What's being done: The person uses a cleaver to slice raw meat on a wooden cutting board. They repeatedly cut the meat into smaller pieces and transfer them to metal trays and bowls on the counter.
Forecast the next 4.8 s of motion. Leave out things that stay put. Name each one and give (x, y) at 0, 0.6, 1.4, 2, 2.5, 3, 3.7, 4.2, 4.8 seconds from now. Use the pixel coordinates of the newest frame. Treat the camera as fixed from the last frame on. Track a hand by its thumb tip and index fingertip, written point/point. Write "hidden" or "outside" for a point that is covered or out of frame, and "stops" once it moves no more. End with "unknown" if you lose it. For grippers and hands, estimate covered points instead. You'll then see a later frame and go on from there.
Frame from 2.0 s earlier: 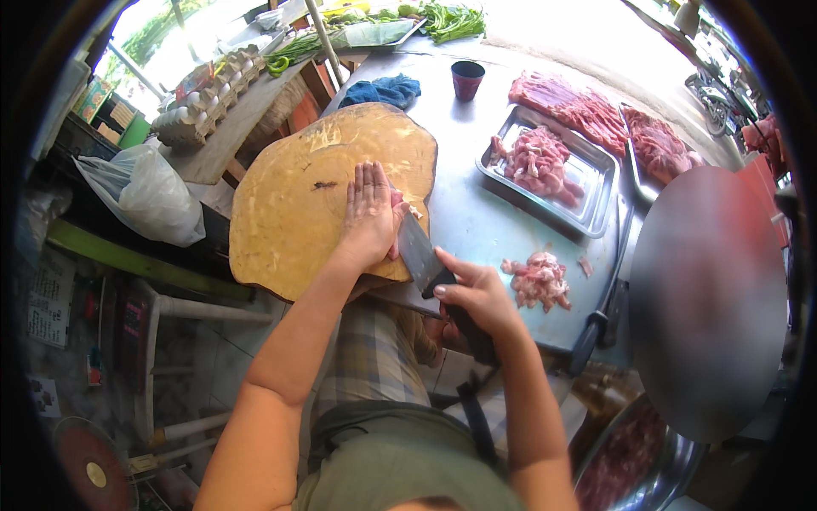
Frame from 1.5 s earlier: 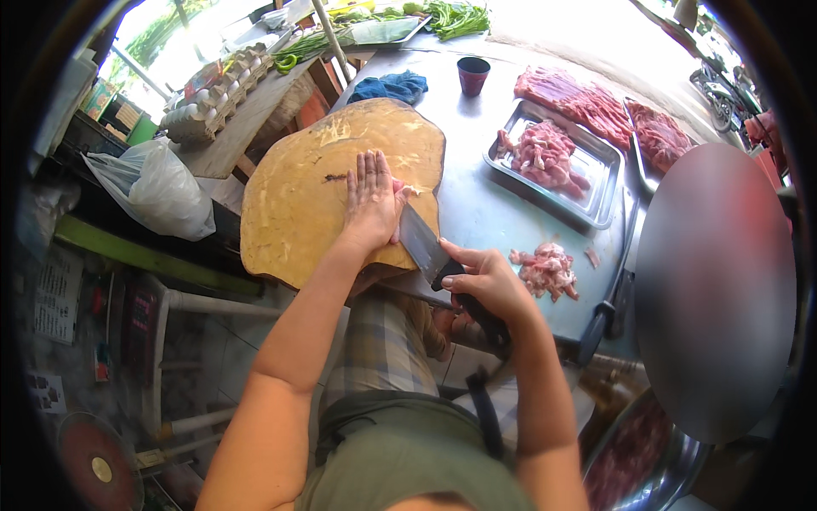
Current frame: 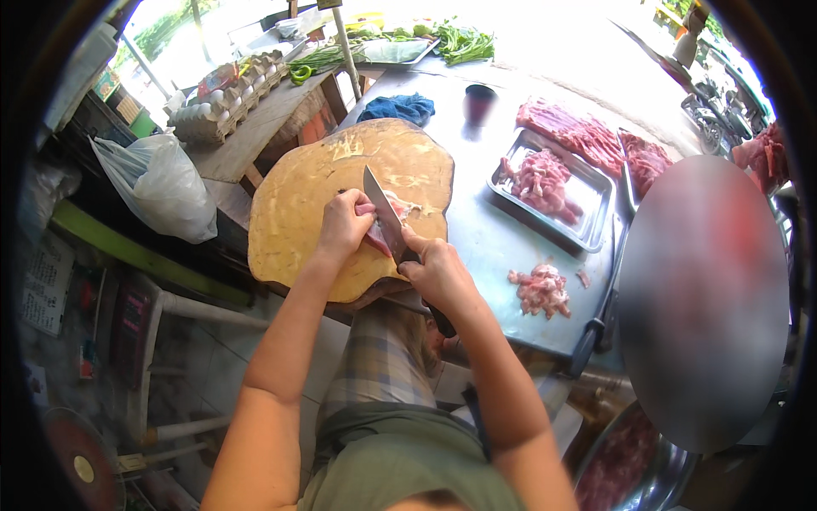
large black-handled knife: (397, 240) (450, 319) (426, 286) (356, 231) (448, 300) (468, 306) (459, 307) (462, 298) (424, 288)
fatty slab of raw pork: (386, 222) (384, 236) (370, 239) (385, 232) stops
left hand: (370, 212)/(366, 207) (367, 220)/(366, 212) (316, 252)/(320, 246) (354, 246)/(351, 245) (379, 254)/(381, 243) (366, 242)/(365, 233) (379, 252)/(384, 236) (362, 241)/(362, 236) (352, 251)/(354, 249)
right hand: (407, 268)/(411, 227) (474, 360)/(467, 311) (452, 340)/(446, 289) (387, 283)/(374, 246) (464, 354)/(465, 303) (480, 352)/(487, 306) (469, 360)/(478, 316) (473, 352)/(480, 304) unknown

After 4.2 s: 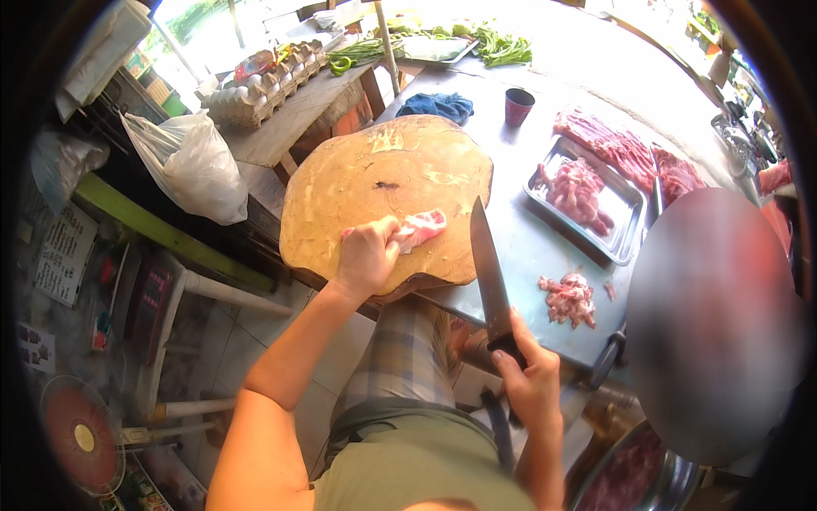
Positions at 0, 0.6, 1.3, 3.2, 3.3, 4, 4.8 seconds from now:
large black-handled knife: (494, 300) (458, 287) (416, 271) (461, 310) (488, 317) (436, 286) (425, 270)
fatty slab of raw pork: (417, 229) (423, 231) (425, 231) (417, 235) (417, 235) (416, 241) (304, 112)
left hand: (397, 235)/(398, 230) (387, 244)/(389, 243) (392, 242)/(391, 241) (393, 253)/(384, 244) (394, 254)/(391, 245) (388, 263)/(391, 266) (272, 129)/(283, 121)

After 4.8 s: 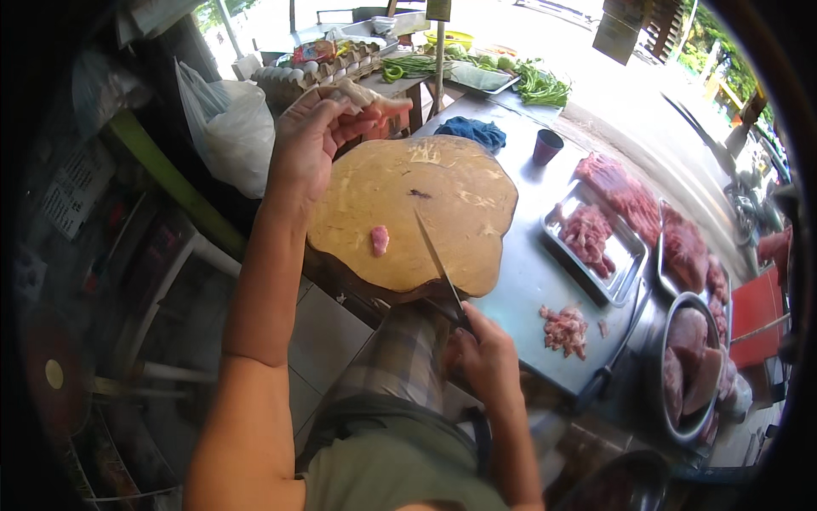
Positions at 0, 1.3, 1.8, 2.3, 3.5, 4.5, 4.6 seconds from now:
large black-handled knife: (444, 277) (417, 282) (408, 300) (414, 313) (406, 313) (408, 305) (404, 304)
fatty slab of raw pork: (370, 107) (400, 236) (394, 245) (392, 253) (375, 256) stops
left hand: (340, 114)/(353, 110) (378, 263)/(367, 253) (372, 276)/(375, 282) (368, 295)/(379, 291) (349, 291)/(354, 287) (344, 277)/(347, 285) (343, 276)/(347, 285)
right hand: (458, 330)/(464, 300) (450, 340)/(442, 304) (446, 353)/(434, 321) (453, 353)/(438, 332) (443, 349)/(428, 325) (443, 344)/(432, 316) (441, 345)/(429, 316)

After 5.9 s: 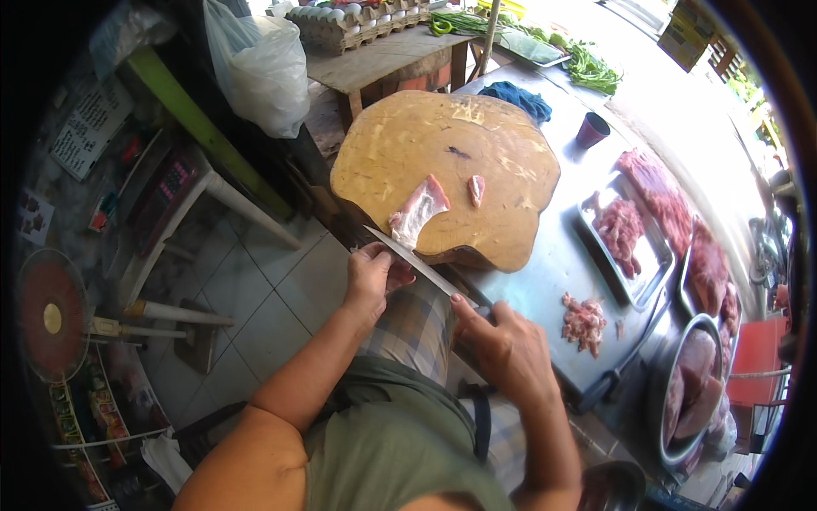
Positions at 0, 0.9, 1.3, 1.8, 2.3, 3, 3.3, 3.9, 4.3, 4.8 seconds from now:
large black-handled knife: (434, 277) (440, 258) (420, 271) (404, 240) (428, 267) (397, 220) (433, 238) (444, 267) (441, 277) (431, 283)
right hand: (469, 334)/(456, 300) (475, 316)/(461, 274) (466, 339)/(441, 294) (438, 304)/(424, 264) (460, 326)/(443, 284) (438, 269)/(412, 233) (464, 293)/(451, 252) (471, 336)/(464, 293) (473, 344)/(460, 304) (462, 357)/(451, 311)

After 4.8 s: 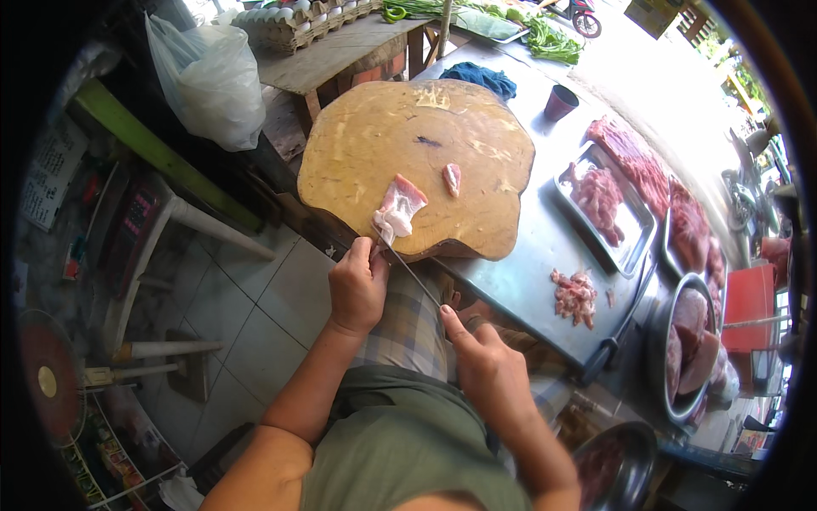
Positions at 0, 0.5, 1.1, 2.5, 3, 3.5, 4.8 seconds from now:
large black-handled knife: (420, 284) (406, 233) (431, 270) (606, 352) (618, 363) (616, 372) (513, 299)
fatty slab of raw pork: (400, 206) (403, 205) (406, 206) (427, 205) (427, 205) (427, 205) (448, 168)
thin pale strip of sinew: hidden (393, 250) (393, 254) (521, 265) (593, 288) hidden (619, 293)
left hand: (377, 249)/(373, 249) (386, 257)/(390, 253) (386, 261)/(391, 260) (532, 282)/(537, 285) (576, 313)/(594, 298) (636, 304)/(628, 295) (431, 170)/(444, 151)
right hand: (462, 353)/(444, 309) (441, 291)/(423, 247) (469, 335)/(449, 292) (578, 386)/(602, 369) (586, 404)/(610, 392) (583, 412)/(611, 397) (499, 355)/(530, 323)

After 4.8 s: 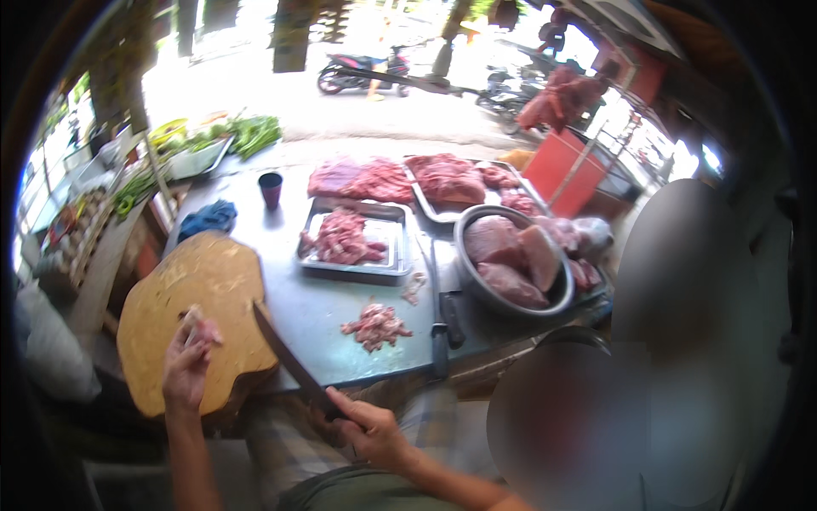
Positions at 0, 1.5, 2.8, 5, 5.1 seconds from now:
large black-handled knife: (306, 381) (315, 388) (301, 380) (202, 395) (199, 392)
fatty slab of raw pork: (200, 328) (187, 349) (214, 349) (195, 373) (196, 373)
left hand: (194, 337)/(195, 315) (180, 330)/(191, 343) (202, 343)/(199, 337) (194, 390)/(187, 389) (193, 389)/(187, 389)
right hand: (339, 422)/(331, 386) (347, 423)/(332, 391) (329, 418)/(317, 380) (253, 441)/(225, 407) (242, 430)/(218, 398)

